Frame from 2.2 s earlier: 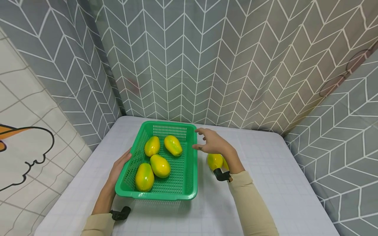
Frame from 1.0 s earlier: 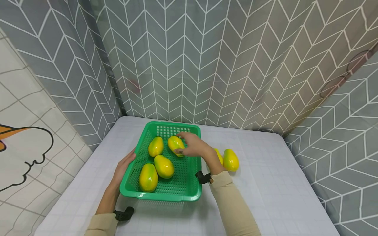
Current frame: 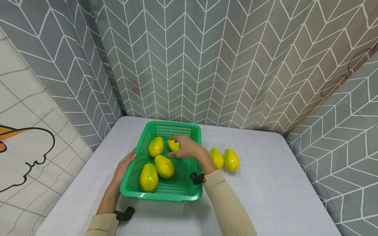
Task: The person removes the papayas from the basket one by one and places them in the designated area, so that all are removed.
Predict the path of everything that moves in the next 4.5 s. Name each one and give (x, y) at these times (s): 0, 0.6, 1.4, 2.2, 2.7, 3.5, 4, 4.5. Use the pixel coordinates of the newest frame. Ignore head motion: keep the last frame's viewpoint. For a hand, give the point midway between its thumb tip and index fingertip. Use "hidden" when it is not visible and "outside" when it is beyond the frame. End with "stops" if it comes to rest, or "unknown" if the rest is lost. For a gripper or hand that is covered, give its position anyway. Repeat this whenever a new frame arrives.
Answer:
right hand: (167, 147) (163, 150) (161, 153) (159, 157) (157, 161) (155, 165) (156, 166) (158, 164)

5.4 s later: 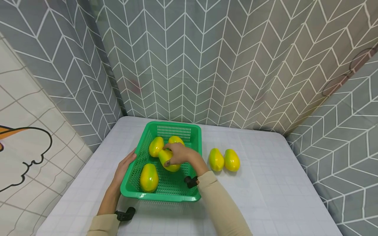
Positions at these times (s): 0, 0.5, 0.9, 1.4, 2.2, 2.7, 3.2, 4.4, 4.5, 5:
yellow-green papaya: (169, 160) (173, 156) (176, 152) (181, 150) (186, 147) (190, 143) (198, 141) (215, 143) (217, 143) (223, 144)
right hand: (161, 158) (166, 153) (169, 149) (175, 145) (180, 141) (184, 138) (193, 136) (212, 138) (213, 138) (221, 138)

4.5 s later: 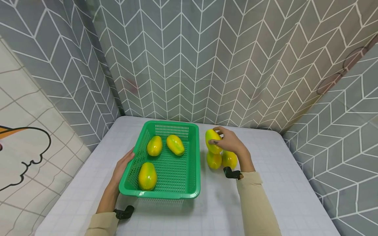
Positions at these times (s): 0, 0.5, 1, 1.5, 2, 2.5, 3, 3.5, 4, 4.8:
yellow-green papaya: (214, 142) (220, 142) (227, 142) (232, 144) (236, 147) (241, 150) (243, 152) (246, 155) (246, 158) (245, 161)
right hand: (210, 136) (218, 136) (225, 137) (230, 138) (234, 141) (239, 145) (243, 147) (245, 150) (246, 152) (244, 157)

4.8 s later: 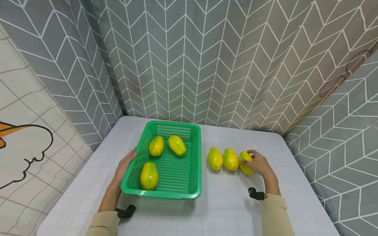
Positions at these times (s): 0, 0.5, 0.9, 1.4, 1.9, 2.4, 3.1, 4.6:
right hand: (246, 158) (245, 159) (245, 159) (245, 156) (247, 153) (241, 148) (232, 145) (208, 142)

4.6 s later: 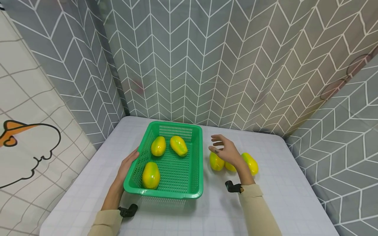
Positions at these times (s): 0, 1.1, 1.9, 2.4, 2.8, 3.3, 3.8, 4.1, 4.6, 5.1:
right hand: (210, 142) (193, 137) (183, 135) (173, 137) (165, 141) (159, 147) (154, 151) (150, 155) (145, 159) (142, 164)

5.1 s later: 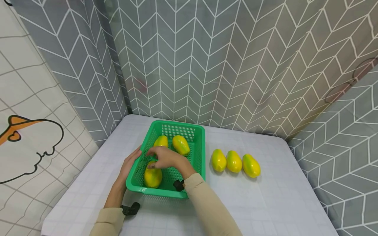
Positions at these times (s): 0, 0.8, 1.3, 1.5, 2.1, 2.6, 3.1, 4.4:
yellow-green papaya: (153, 175) (153, 175) (153, 176) (153, 176) (152, 176) (153, 175) (154, 173) (168, 159)
right hand: (145, 163) (142, 170) (142, 176) (142, 176) (142, 178) (143, 177) (145, 175) (162, 158)

